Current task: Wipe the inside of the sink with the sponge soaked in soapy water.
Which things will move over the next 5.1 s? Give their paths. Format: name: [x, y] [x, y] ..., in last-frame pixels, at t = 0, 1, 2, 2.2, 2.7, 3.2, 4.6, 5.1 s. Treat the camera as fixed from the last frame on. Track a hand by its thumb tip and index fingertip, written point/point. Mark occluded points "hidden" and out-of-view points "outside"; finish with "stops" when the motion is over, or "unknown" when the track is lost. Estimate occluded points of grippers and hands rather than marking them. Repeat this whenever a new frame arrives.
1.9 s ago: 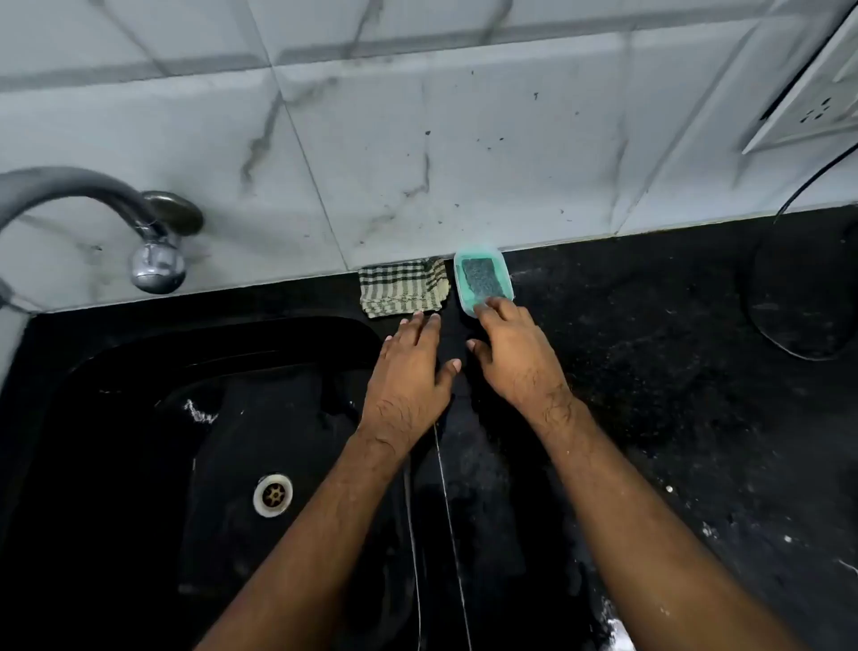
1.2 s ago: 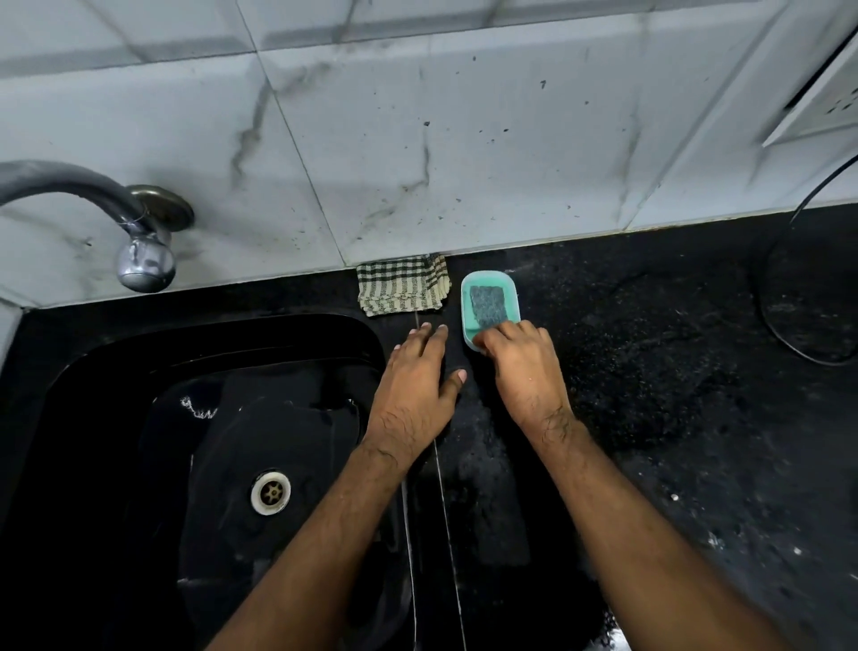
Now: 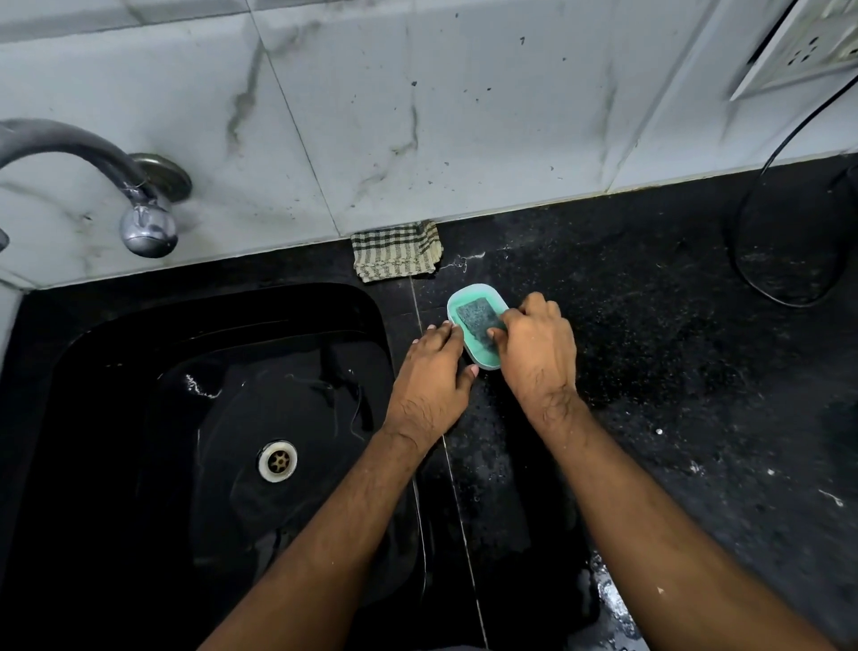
thin green scouring sponge: [479, 321] [487, 353] [496, 348] [483, 342] [317, 473] [72, 563] [56, 377] [82, 368]
left hand: [474, 363]/[455, 320] [470, 361]/[467, 317] [471, 331]/[480, 331] [460, 309]/[468, 296] [326, 380]/[334, 377] [159, 458]/[168, 452] [59, 427]/[27, 381] [54, 423]/[20, 384]
right hand: [495, 329]/[508, 323] [502, 343]/[490, 340] [503, 336]/[494, 337] [495, 321]/[484, 320] [367, 379]/[344, 378] [220, 440]/[198, 444] [158, 384]/[159, 367] [173, 372]/[168, 356]

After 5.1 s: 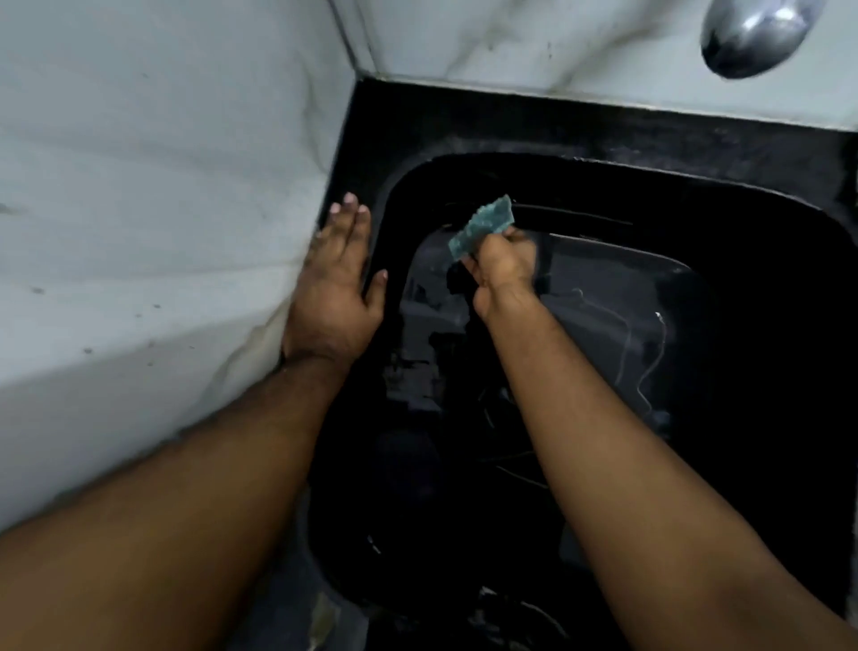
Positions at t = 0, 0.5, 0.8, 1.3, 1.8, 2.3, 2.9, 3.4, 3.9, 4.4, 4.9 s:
thin green scouring sponge: [481, 227] [507, 200] [431, 201] [433, 195] [459, 213] [502, 200] [486, 196] [511, 196] [549, 200] [530, 213] [602, 213]
right hand: [478, 246]/[480, 224] [492, 220]/[497, 205] [445, 219]/[432, 209] [439, 223]/[430, 215] [439, 233]/[458, 216] [483, 218]/[501, 204] [470, 207]/[491, 188] [488, 209]/[513, 195] [537, 224]/[551, 202] [539, 231]/[554, 214] [595, 224]/[613, 210]

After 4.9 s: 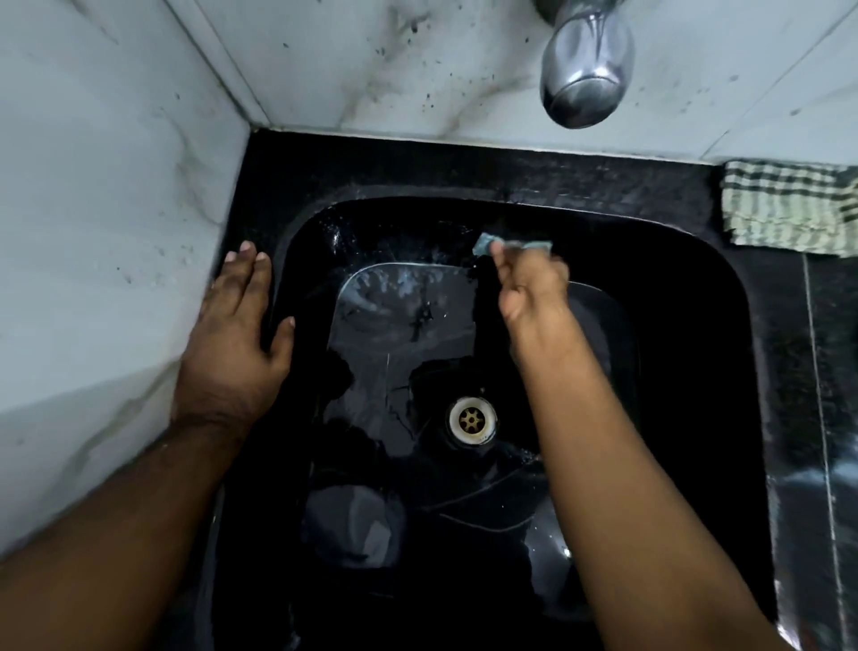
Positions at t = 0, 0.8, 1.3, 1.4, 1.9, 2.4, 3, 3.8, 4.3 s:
thin green scouring sponge: [511, 246] [553, 244] [471, 239] [454, 231] [437, 232] [569, 255] [644, 251] [500, 253] [361, 229]
left hand: [287, 317]/[256, 255] [285, 317]/[257, 253] [286, 316]/[258, 254] [285, 318]/[257, 256] [284, 319]/[258, 255] [282, 317]/[279, 267] [284, 315]/[279, 266] stops
right hand: [505, 257]/[521, 242] [528, 254]/[559, 247] [452, 251]/[480, 239] [434, 247]/[463, 234] [418, 250]/[436, 232] [550, 265]/[582, 253] [617, 260]/[649, 259] [475, 264]/[508, 251] [368, 246]/[359, 236]

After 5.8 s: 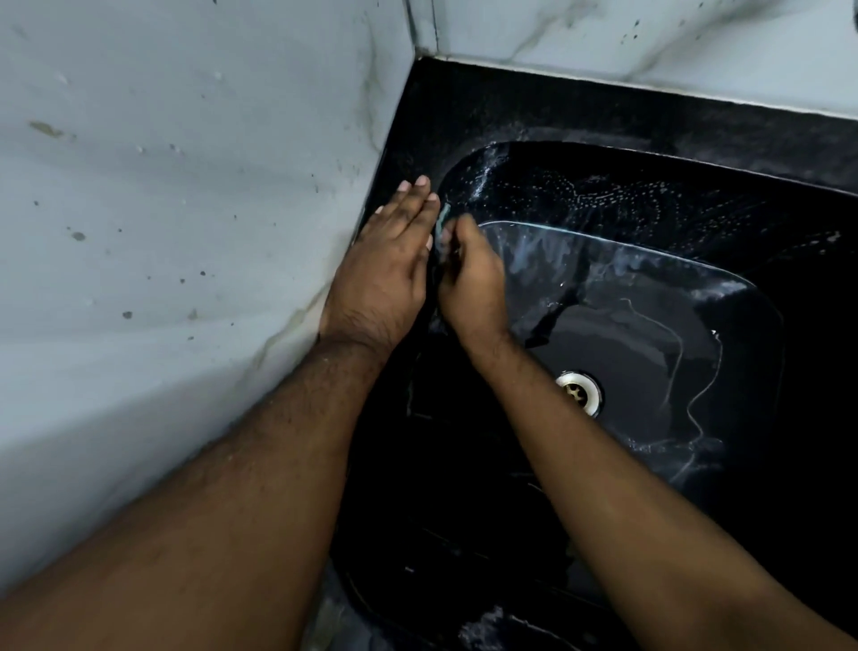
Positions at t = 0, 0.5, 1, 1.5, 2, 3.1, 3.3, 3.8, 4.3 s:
thin green scouring sponge: [444, 224] [433, 264] [415, 365] [418, 365] [432, 307] [429, 263] [429, 322] [425, 335] [417, 350]
left hand: [422, 238]/[429, 192] [424, 239]/[428, 195] [415, 250]/[416, 205] [369, 398]/[362, 338] [388, 401]/[369, 340] [383, 399]/[365, 341] stops
right hand: [453, 261]/[446, 252] [430, 309]/[425, 289] [426, 378]/[410, 369] [429, 376]/[411, 375] [441, 320]/[426, 316] [430, 290]/[421, 286] [436, 331]/[427, 328] [431, 349]/[417, 351] [425, 360]/[411, 356]

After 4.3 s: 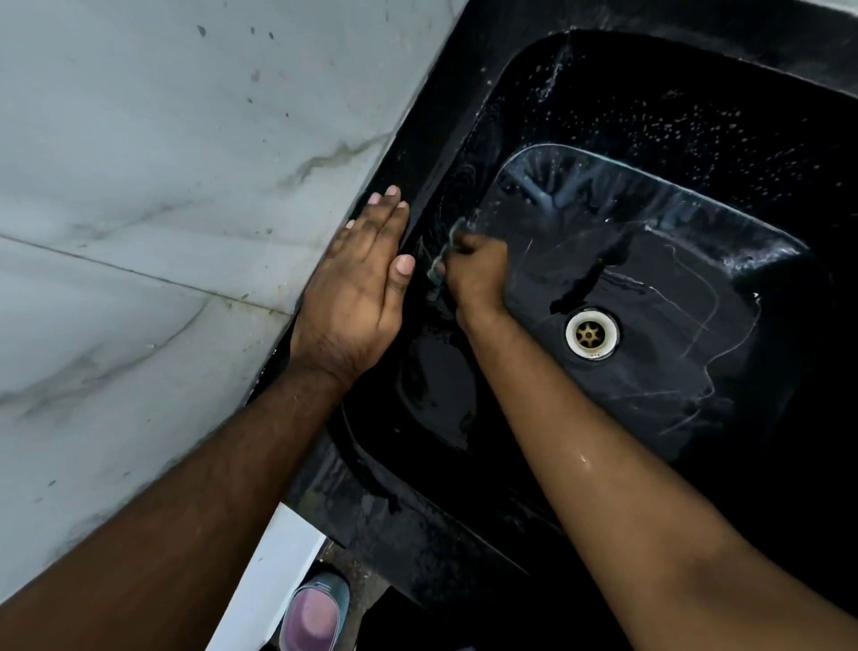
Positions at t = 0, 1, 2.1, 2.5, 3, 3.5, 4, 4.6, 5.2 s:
thin green scouring sponge: [448, 250] [435, 239] [407, 300] [407, 284] [380, 362] [383, 394] [392, 381] [431, 439] [447, 469]
left hand: [406, 250]/[399, 201] [411, 252]/[399, 200] [436, 269]/[402, 194] [428, 263]/[401, 196] [385, 251]/[398, 205] [386, 252]/[398, 208] [391, 249]/[402, 206] [388, 419]/[371, 369] [383, 407]/[366, 361]
right hand: [454, 261]/[441, 255] [428, 263]/[425, 276] [395, 329]/[385, 333] [396, 314]/[383, 326] [379, 373]/[375, 357] [395, 411]/[375, 406] [403, 401]/[393, 382] [458, 443]/[419, 431] [461, 456]/[426, 456]

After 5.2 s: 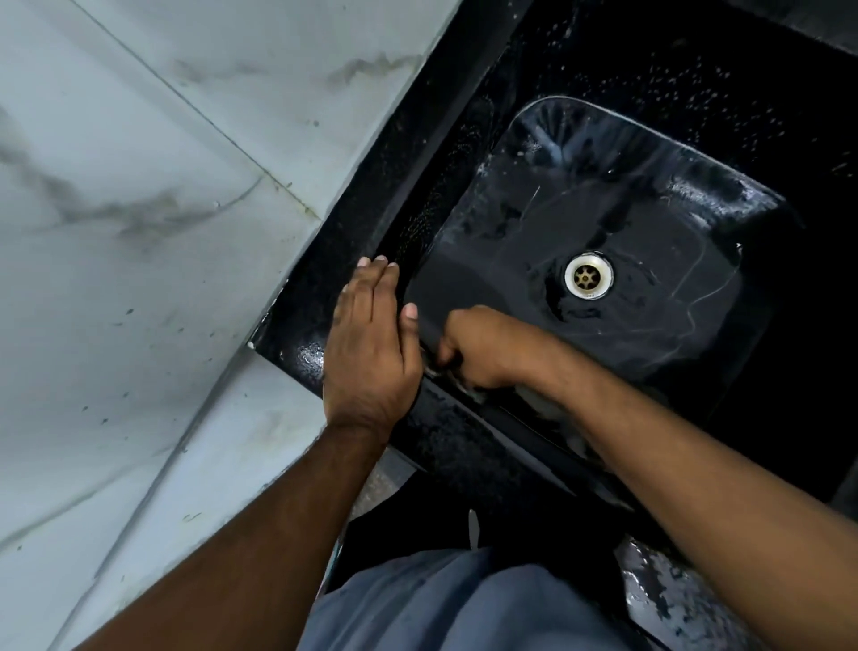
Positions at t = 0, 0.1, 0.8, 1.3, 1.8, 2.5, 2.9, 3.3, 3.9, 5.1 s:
thin green scouring sponge: [453, 376] [449, 375] [490, 402] [512, 422] [545, 446] [507, 413] [544, 443] [590, 474] [546, 444] [493, 367]
left hand: [403, 304]/[388, 265] [406, 304]/[388, 266] [407, 304]/[388, 267] [416, 310]/[398, 269] [398, 305]/[385, 270] [446, 328]/[420, 276] [540, 400]/[523, 348] [539, 390]/[522, 338] [545, 394]/[518, 333] [455, 248]/[445, 197]
right hand: [467, 364]/[434, 365] [480, 373]/[439, 369] [509, 402]/[475, 389] [537, 417]/[497, 407] [557, 442]/[525, 436] [522, 419]/[508, 415] [574, 446]/[546, 457] [623, 465]/[572, 452] [595, 448]/[549, 456] [505, 354]/[501, 366]

